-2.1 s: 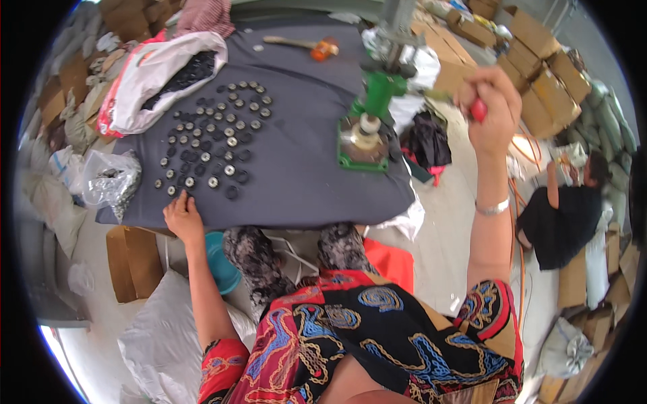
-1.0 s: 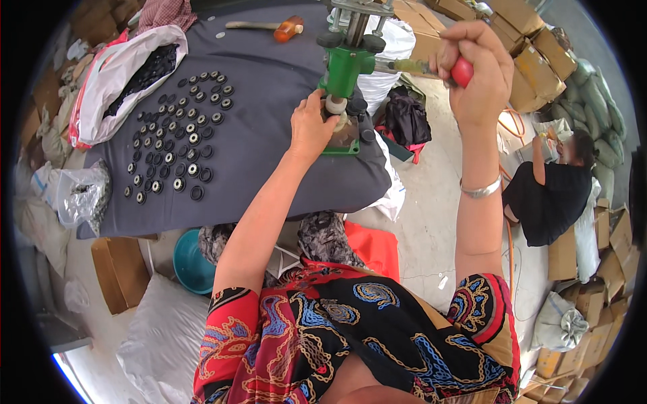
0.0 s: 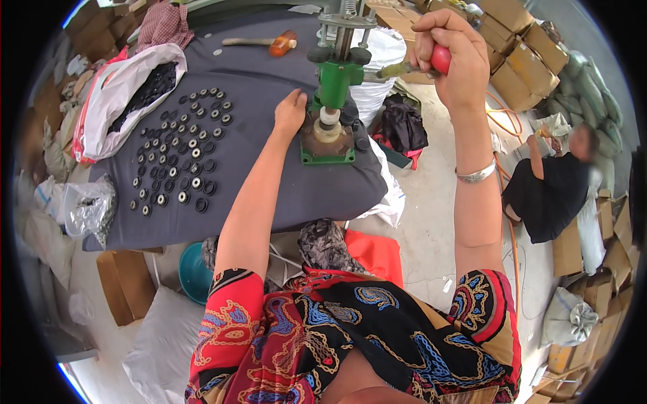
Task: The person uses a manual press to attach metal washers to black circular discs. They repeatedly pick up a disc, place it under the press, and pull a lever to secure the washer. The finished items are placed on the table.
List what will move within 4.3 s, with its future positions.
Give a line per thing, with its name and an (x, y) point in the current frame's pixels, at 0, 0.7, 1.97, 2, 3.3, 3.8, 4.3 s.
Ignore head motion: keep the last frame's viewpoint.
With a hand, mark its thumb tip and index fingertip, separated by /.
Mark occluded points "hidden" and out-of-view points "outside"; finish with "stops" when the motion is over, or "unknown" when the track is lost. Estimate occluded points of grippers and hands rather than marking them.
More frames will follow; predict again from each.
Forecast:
press lever with red knob: (406, 68) (408, 60) (408, 60) (408, 64) (408, 58) (408, 59) (415, 57)
left hand: (302, 98)/(299, 91) (312, 102)/(310, 95) (307, 99)/(312, 96) (304, 105)/(309, 100) (200, 210)/(195, 202) (188, 194)/(181, 185) (193, 197)/(187, 187)
right hand: (439, 32)/(416, 28) (432, 10)/(410, 9) (421, 9)/(400, 10) (429, 13)/(407, 13) (445, 12)/(428, 7) (449, 13)/(429, 7) (454, 13)/(434, 5)

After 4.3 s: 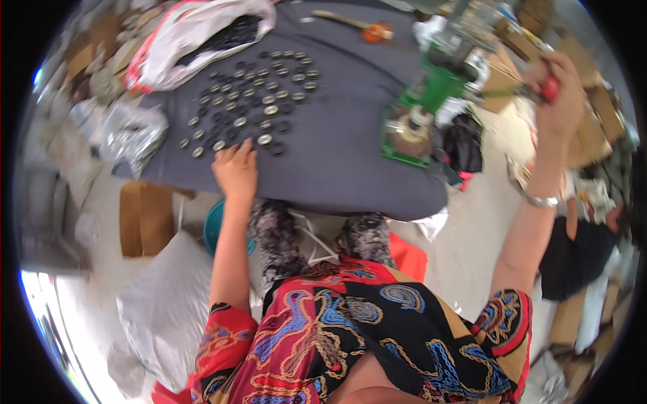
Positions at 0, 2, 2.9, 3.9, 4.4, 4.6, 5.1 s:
press lever with red knob: (514, 91) (501, 113) (503, 105) (505, 104) (506, 104) (509, 106) (512, 89)
black circular disc: (276, 148) (276, 148) hidden (246, 137) (250, 140) (254, 140) (391, 126)
black disc with metal washer: (265, 139) (262, 137) (261, 141) (263, 139) (264, 142) (266, 147) (388, 129)
left hand: (252, 154)/(249, 142) (259, 150)/(269, 138) (270, 169)/(271, 159) (266, 147)/(265, 135) (271, 152)/(269, 140) (270, 155)/(268, 143) (386, 136)/(387, 110)
right hand: (555, 65)/(541, 52) (538, 118)/(524, 109) (548, 97)/(534, 85) (552, 98)/(537, 86) (551, 98)/(537, 84) (552, 97)/(537, 83) (550, 61)/(537, 55)

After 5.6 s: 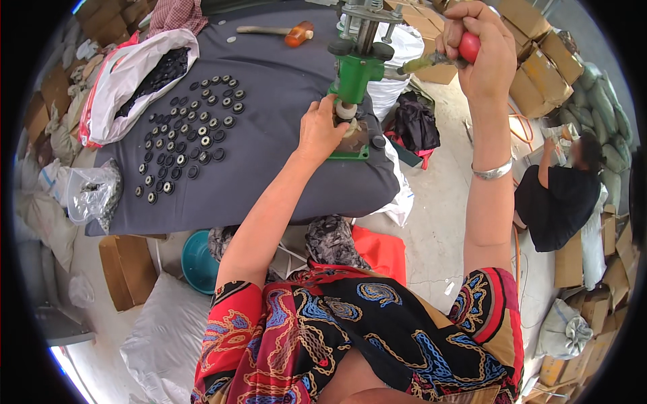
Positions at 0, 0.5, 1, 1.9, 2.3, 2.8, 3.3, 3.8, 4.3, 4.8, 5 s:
press lever with red knob: (431, 60) (407, 113) (426, 105) (427, 81) stops
black circular disc: hidden hidden hidden hidden hidden (216, 145) (202, 154) (200, 171) (199, 188) (196, 190) (202, 196)
left hand: (344, 126)/(335, 97) (333, 130)/(325, 100) (229, 159)/(221, 144) (220, 175)/(214, 156) (227, 151)/(223, 142) (225, 151)/(218, 140) (210, 158)/(206, 148) (210, 198)/(202, 190) (204, 188)/(197, 175) (203, 188)/(198, 176) (206, 193)/(201, 183)
right hand: (472, 20)/(454, 18) (424, 166)/(416, 163) (459, 103)/(445, 98) (472, 66)/(457, 58) (468, 64)/(452, 57) (470, 59)/(453, 52) (472, 59)/(454, 51) (468, 62)/(451, 56) (465, 59)/(448, 54) (474, 59)/(457, 51) (474, 58)/(457, 49)

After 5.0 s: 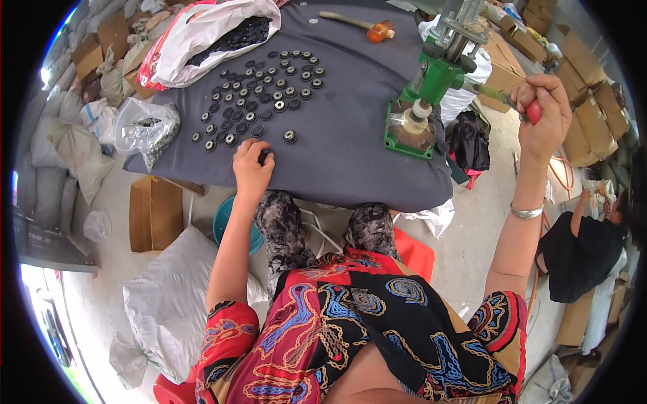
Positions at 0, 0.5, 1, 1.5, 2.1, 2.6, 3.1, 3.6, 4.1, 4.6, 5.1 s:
press lever with red knob: (499, 96) (500, 98) (503, 98) (503, 98) (504, 82) (503, 81) (500, 95) (493, 113) (490, 117) (485, 122) (480, 128)
black disc with metal washer: (290, 136) (290, 136) (294, 136) (291, 138) (402, 122) (410, 117) stops
black circular disc: (264, 156) (276, 137) (288, 135) (289, 137) (402, 120) (410, 116) stops
left hand: (268, 154)/(266, 143) (282, 141)/(278, 128) (294, 143)/(293, 129) (294, 141)/(291, 128) (401, 130)/(401, 116) (412, 126)/(408, 104) (415, 125)/(405, 96) (408, 123)/(401, 90) stops
right hand: (540, 89)/(528, 78) (543, 90)/(530, 80) (546, 92)/(533, 80) (544, 90)/(531, 79) (541, 57)/(526, 47) (541, 56)/(525, 46) (540, 93)/(526, 84) (515, 137)/(505, 131) (513, 144)/(503, 138) (492, 161)/(483, 157) (478, 171)/(472, 167)

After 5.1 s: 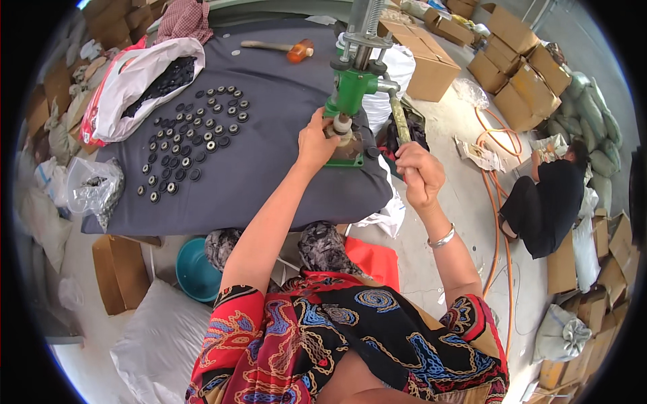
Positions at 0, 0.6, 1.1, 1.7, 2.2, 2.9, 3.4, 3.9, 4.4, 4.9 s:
press lever with red knob: (401, 125) (416, 70) (417, 68) (410, 65) (422, 68) (421, 65) (453, 72) (441, 69) (425, 67) (423, 67)
black disc with metal washer: (333, 129) (321, 128) (305, 137) (323, 131) hidden hidden hidden hidden hidden hidden
black circular disc: (333, 127) (321, 126) (305, 135) (323, 129) hidden hidden hidden hidden hidden hidden
black circular disc: hidden hidden hidden hidden hidden hidden hidden (224, 166) (200, 184) (194, 185)
left hand: (336, 138)/(322, 109) (325, 133)/(312, 113) (296, 137)/(304, 123) (329, 137)/(319, 118) (230, 167)/(218, 150) (199, 181)/(195, 169) (228, 176)/(227, 174) (228, 170)/(227, 164) (201, 187)/(197, 179) (189, 195)/(185, 185)
right hand: (407, 167)/(400, 164) (448, 28)/(432, 28) (450, 23)/(434, 24) (444, 20)/(427, 20) (455, 25)/(439, 21) (454, 22)/(439, 19) (456, 23)/(447, 18) unknown

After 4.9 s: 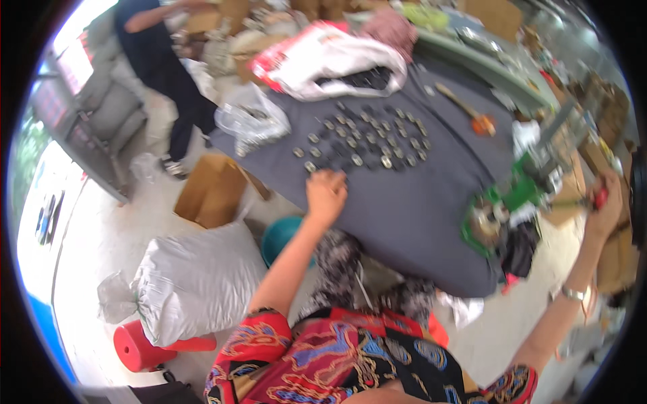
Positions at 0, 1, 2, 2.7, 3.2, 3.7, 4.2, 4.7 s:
press lever with red knob: (572, 202) (574, 200) (571, 208) (548, 239) (565, 223) (561, 213) (566, 220) (566, 221)
black circular disc: (352, 183) (338, 178) (486, 212) hidden hidden hidden hidden hidden
black circular disc: hidden hidden hidden hidden (371, 165) (369, 171) (367, 178) (383, 184)
left hand: (340, 187)/(342, 177) (344, 186)/(345, 175) (486, 220)/(490, 193) (401, 174)/(400, 156) (396, 198)/(395, 179) (368, 171)/(372, 167) (369, 184)/(371, 176) (386, 189)/(388, 179)
right hand: (608, 176)/(601, 169) (606, 168)/(597, 163) (606, 188)/(597, 182) (553, 268)/(547, 261) (596, 220)/(587, 212) stops

